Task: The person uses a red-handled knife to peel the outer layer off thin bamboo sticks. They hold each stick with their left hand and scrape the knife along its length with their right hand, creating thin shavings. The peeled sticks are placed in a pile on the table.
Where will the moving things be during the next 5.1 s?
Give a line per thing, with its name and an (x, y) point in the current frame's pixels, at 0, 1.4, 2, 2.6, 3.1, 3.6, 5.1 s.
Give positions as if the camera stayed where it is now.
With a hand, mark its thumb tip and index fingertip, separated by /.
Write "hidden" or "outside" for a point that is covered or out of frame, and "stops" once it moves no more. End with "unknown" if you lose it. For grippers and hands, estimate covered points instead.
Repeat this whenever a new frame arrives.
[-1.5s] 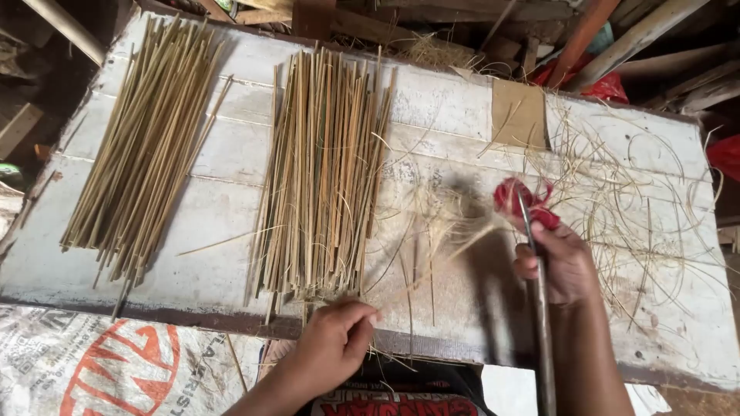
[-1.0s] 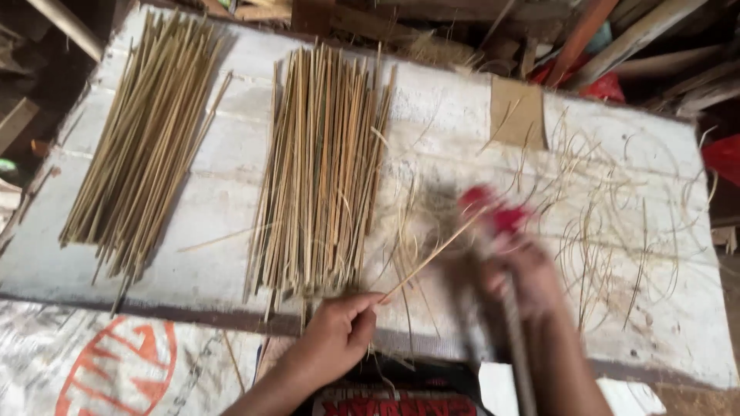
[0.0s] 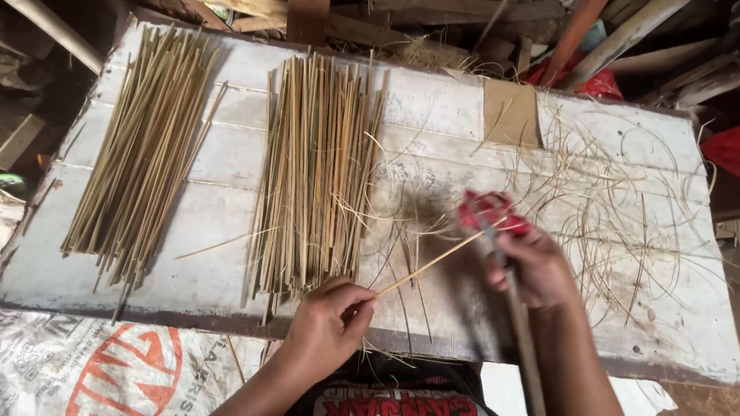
long-handled knife: (513, 295) (538, 301) (538, 305) (553, 285) (571, 283) (550, 286) (500, 303)
thin bamboo stick: (437, 260) (332, 190) (455, 272) (437, 254) (445, 255) (453, 264) (419, 269)
left hand: (368, 305)/(374, 302) (318, 259)/(322, 259) (344, 316)/(358, 302) (362, 318)/(362, 332) (366, 315)/(371, 318) (370, 314)/(367, 324) (327, 306)/(332, 322)
right hand: (500, 239)/(487, 223) (581, 228)/(515, 216) (535, 259)/(517, 254) (549, 217)/(540, 222) (578, 222)/(556, 192) (539, 224)/(532, 212) (484, 252)/(486, 260)

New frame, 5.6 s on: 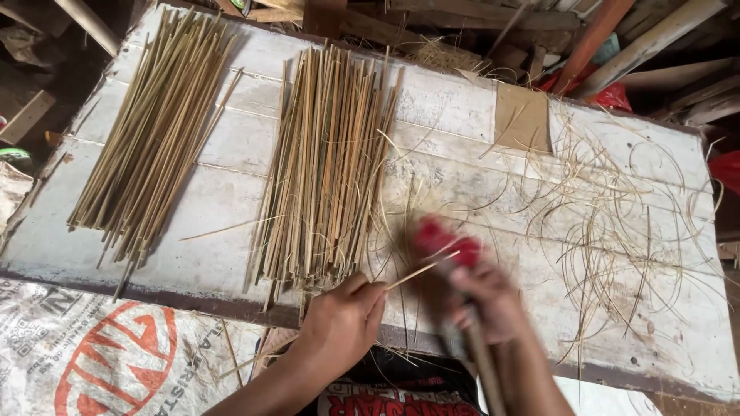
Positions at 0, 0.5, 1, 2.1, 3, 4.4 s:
long-handled knife: (469, 324) (510, 289) (499, 267) (542, 308) (563, 325) (538, 327)
thin bamboo stick: (399, 282) (366, 276) (155, 112) hidden hidden hidden
clump of bamboo shavings: (416, 210) (416, 210) (416, 210) (457, 210) (528, 150) (528, 150)
left hand: (382, 293)/(386, 290) (351, 291)/(358, 299) (167, 134)/(179, 155) (431, 237)/(444, 224) (552, 218)/(547, 219) (505, 258)/(507, 246)
right hand: (453, 276)/(438, 249) (510, 249)/(498, 219) (498, 244)/(479, 216) (549, 272)/(531, 233) (582, 284)/(551, 263) (546, 297)/(508, 265)

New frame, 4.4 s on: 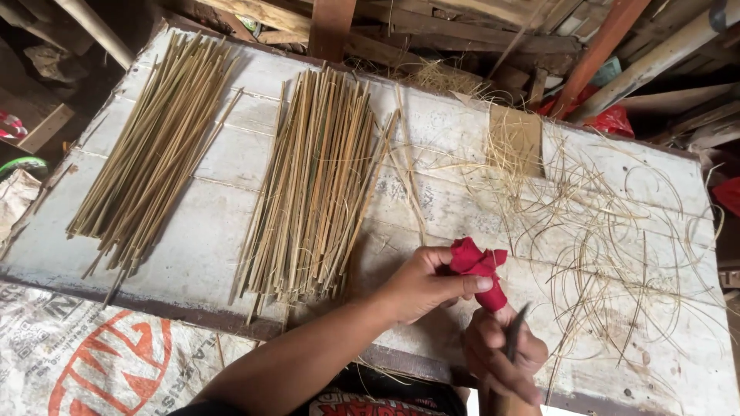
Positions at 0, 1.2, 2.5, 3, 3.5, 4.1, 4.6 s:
long-handled knife: (508, 358) (524, 359) (470, 348) (463, 346) (423, 349) (581, 334) (588, 321)
thin bamboo stick: hidden (352, 142) (450, 274) (453, 275) (402, 296) (404, 272) (434, 283)
left hand: (483, 284)/(486, 272) (342, 177)/(325, 165) (376, 319)/(381, 322) (375, 320)/(376, 323) (385, 305)/(392, 302) (352, 314)/(361, 295) (347, 331)/(357, 328)
right hand: (519, 328)/(479, 293) (533, 311)/(519, 293) (443, 286)/(426, 268) (439, 295)/(424, 264) (396, 308)/(384, 297) (592, 262)/(590, 223) (598, 244)/(588, 227)

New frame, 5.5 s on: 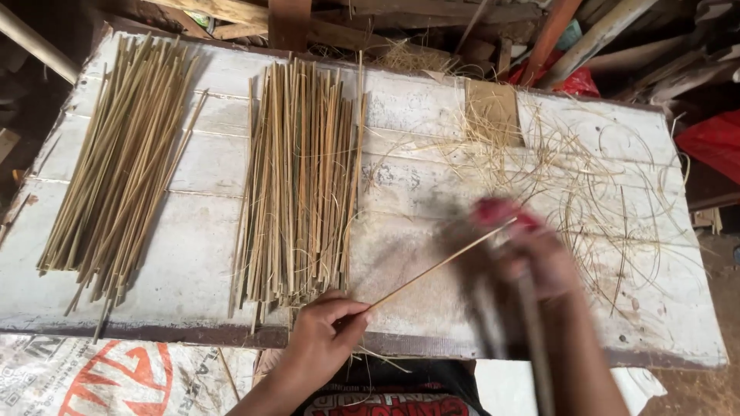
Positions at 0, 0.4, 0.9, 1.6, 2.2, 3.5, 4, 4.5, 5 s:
long-handled knife: (528, 303) (477, 318) (515, 306) (488, 317) (425, 331) (474, 314) (453, 329) (507, 313) (510, 314)
thin bamboo stick: (439, 265) (439, 256) (437, 263) (425, 247) (393, 274) (376, 301) (383, 305) (402, 305) (333, 187)
left hand: (366, 323)/(373, 315) (373, 313)/(378, 308) (364, 311)/(366, 308) (355, 294)/(359, 290) (375, 279)/(376, 278) (372, 309)/(377, 308) (389, 310)/(391, 314) (401, 319)/(400, 329) (337, 201)/(358, 196)
right hand: (502, 231)/(489, 204) (444, 264)/(433, 251) (493, 234)/(484, 224) (467, 250)/(455, 247) (393, 292)/(384, 281) (453, 262)/(453, 255) (428, 287)/(406, 263) (496, 261)/(476, 239) (510, 291)/(493, 257)

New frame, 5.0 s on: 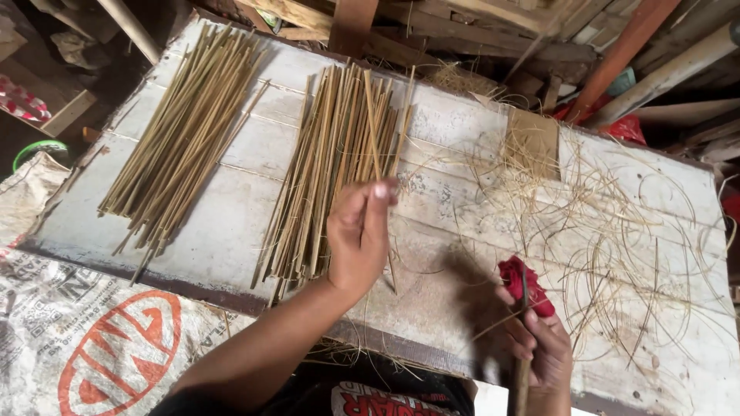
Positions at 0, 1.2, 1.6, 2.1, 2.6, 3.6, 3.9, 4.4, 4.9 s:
long-handled knife: (524, 341) (517, 339) (508, 344) (547, 316) (467, 347) (481, 335) (435, 356) (502, 315) (482, 321)
thin bamboo stick: (378, 179) (447, 277) (447, 279) (442, 278) (438, 268) (432, 279) (435, 280) (395, 285) (400, 291)
left hand: (380, 192)/(399, 192) (383, 312)/(388, 316) (385, 315)/(389, 316) (381, 315)/(389, 311) (382, 309)/(390, 303) (371, 325)/(387, 321) (378, 326)/(394, 317) (359, 310)/(366, 306) (373, 304)/(379, 303)
right hand: (527, 318)/(515, 281) (512, 288)/(526, 276) (503, 282)/(507, 272) (546, 238)/(539, 215) (443, 290)/(439, 256) (460, 275)/(449, 255) (412, 315)/(401, 285) (500, 269)/(498, 222) (474, 272)/(460, 249)

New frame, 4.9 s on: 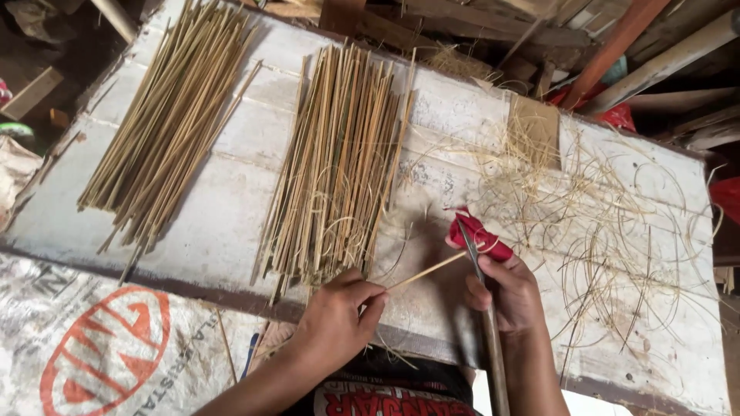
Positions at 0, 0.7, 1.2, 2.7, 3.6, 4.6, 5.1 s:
long-handled knife: (488, 310) (525, 302) (467, 334) (493, 310) (493, 319) (439, 340) (463, 331)
thin bamboo stick: (405, 282) (415, 274) (404, 276) (382, 286) (301, 250) (453, 248) (436, 254)
left hand: (377, 296)/(384, 295) (372, 300)/(373, 303) (389, 283)/(391, 283) (381, 288)/(383, 289) (341, 229)/(346, 223) (384, 295)/(395, 291) (378, 292)/(387, 294)
right hand: (480, 261)/(464, 238) (527, 253)/(514, 215) (452, 279)/(433, 254) (491, 259)/(479, 243) (530, 256)/(463, 237) (417, 291)/(399, 267) (448, 279)/(447, 253)

